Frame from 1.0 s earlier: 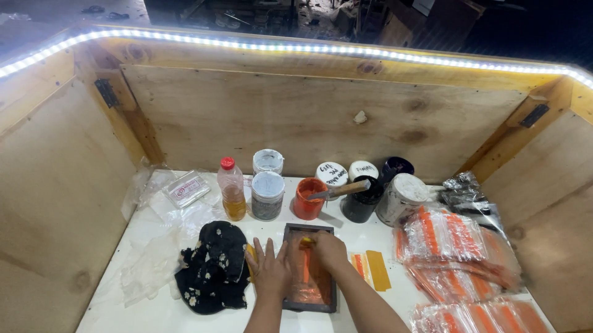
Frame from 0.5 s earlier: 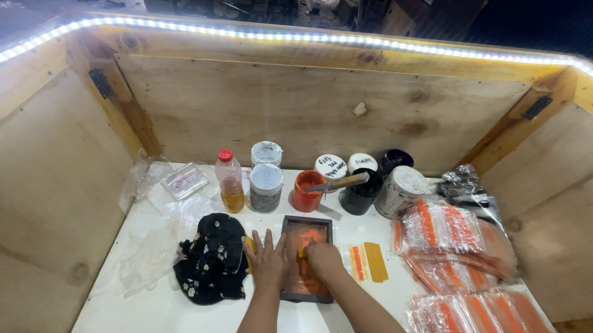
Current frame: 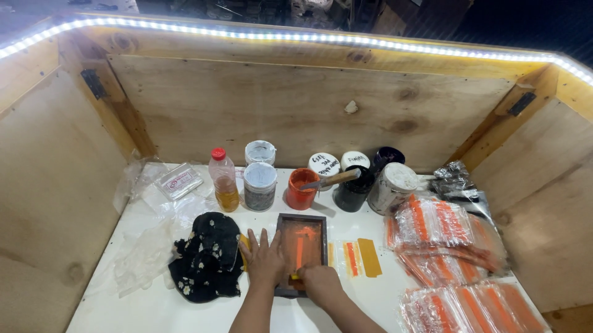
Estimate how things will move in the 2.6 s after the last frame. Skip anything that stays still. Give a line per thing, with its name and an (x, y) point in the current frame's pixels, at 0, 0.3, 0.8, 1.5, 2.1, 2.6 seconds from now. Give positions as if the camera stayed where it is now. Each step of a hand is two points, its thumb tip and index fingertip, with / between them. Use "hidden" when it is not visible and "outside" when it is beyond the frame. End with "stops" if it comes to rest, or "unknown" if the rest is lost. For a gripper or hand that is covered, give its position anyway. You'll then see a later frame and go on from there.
small yellow squeegee: (296, 276) (310, 236) (296, 232) (294, 277) (298, 229) (297, 258)
right hand: (294, 285)/(304, 283) (310, 237)/(314, 240) (301, 238)/(301, 234) (308, 284)/(302, 283) (303, 237)/(299, 231) (311, 266)/(307, 265)

